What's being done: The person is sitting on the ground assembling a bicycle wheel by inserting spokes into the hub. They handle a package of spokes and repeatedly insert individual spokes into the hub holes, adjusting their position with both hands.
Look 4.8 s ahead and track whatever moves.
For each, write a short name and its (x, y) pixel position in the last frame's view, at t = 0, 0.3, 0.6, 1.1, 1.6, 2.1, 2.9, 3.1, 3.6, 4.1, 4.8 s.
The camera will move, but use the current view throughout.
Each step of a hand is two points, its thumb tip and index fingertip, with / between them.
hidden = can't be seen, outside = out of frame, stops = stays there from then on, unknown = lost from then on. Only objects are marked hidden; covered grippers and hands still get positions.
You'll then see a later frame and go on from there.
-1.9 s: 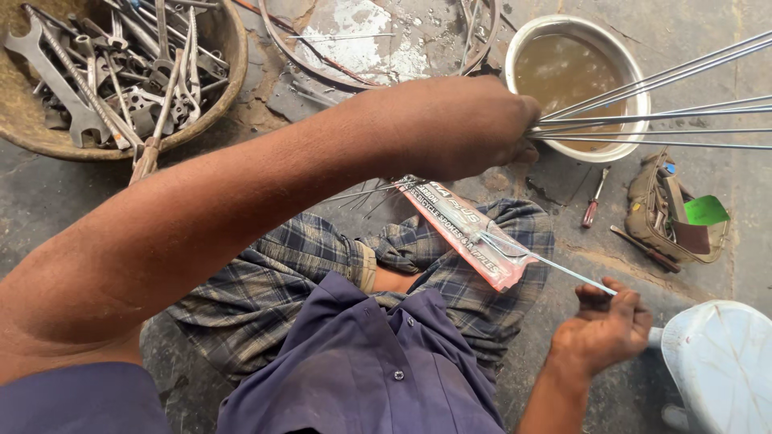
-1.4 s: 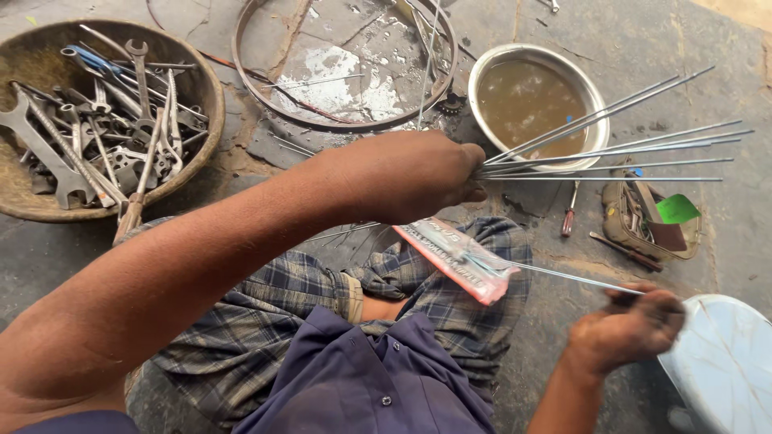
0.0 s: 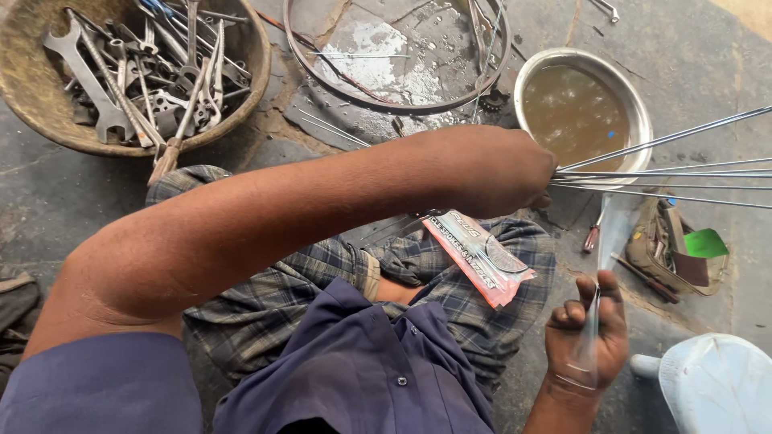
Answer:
bicycle hub with bundle of spokes: (555, 177) (558, 136) (505, 128) (497, 127) (496, 128) (498, 132) (496, 136) (490, 131) (485, 129) (479, 136) (477, 134)
single silver spoke: (597, 295) (586, 284) (576, 278) (536, 252) (536, 257) (515, 260) (417, 229) (415, 218) (416, 206) (411, 208) hidden
single silver spoke: (600, 295) (587, 290) (597, 302) (543, 261) (546, 272) (528, 274) (499, 236) (509, 241) (541, 252) (548, 239) (558, 221)
left hand: (542, 211)/(513, 198) (526, 161)/(517, 161) (523, 133)/(519, 135) (534, 128)/(512, 124) (523, 128)/(510, 127) (510, 126)/(509, 129) (510, 130)/(506, 135) (526, 133)/(503, 131) (532, 132)/(507, 130) (530, 138)/(494, 140) (529, 132)/(499, 136)
right hand: (608, 299)/(607, 270) (568, 306)/(587, 277) (594, 297)/(582, 278) (529, 245)/(516, 232) (524, 253)/(517, 246) (502, 257)/(498, 251) (467, 216)/(473, 185) (489, 232)/(502, 206) (505, 254)/(515, 238) (403, 261)/(406, 248) (522, 222)/(529, 207)

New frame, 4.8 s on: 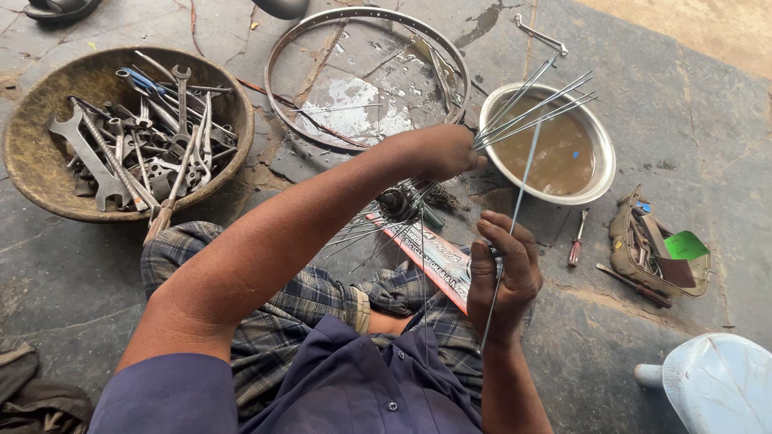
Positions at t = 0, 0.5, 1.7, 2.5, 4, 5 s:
bicycle hub with bundle of spokes: (440, 169) (438, 162) (427, 125) (401, 129) (360, 136) (373, 146)
single silver spoke: (509, 236) (498, 257) (425, 308) (429, 304) (566, 356) (460, 327)
left hand: (485, 162)/(461, 168) (483, 155)/(456, 158) (498, 79)/(477, 93) (449, 28)/(446, 65) (348, 36)/(359, 69) (363, 58)/(379, 89)
right hand: (478, 241)/(483, 226) (480, 257)/(479, 237) (426, 287)/(422, 257) (440, 306)/(444, 299) (567, 366)/(551, 324) (414, 294)/(425, 271)

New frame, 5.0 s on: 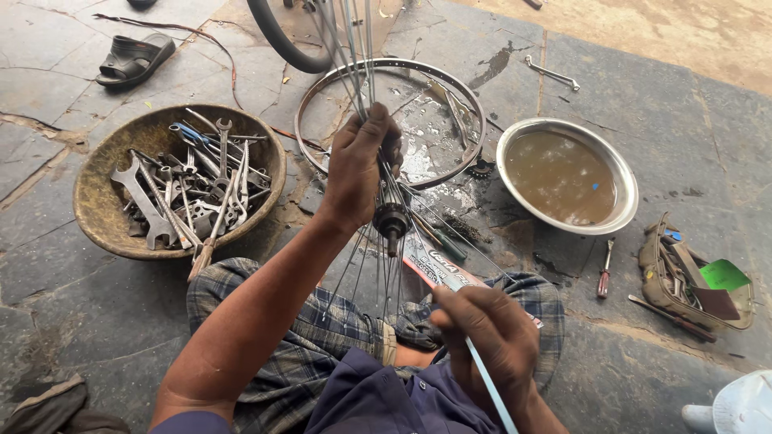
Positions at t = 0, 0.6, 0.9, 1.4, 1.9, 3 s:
bicycle hub with bundle of spokes: (386, 181) (393, 196) (389, 192) (390, 192) (395, 198) (417, 223)
single silver spoke: (470, 347) (429, 296) (426, 286) (424, 282) (422, 250) (447, 200)
left hand: (374, 107)/(389, 131) (384, 119)/(396, 147) (374, 114)/(389, 145) (376, 122)/(390, 144) (383, 126)/(397, 151) (422, 155)/(436, 185)
right hand: (426, 316)/(434, 293) (417, 266)/(422, 231) (442, 303)/(450, 289) (415, 319)/(415, 297) (423, 305)/(436, 288) (445, 235)/(439, 221)

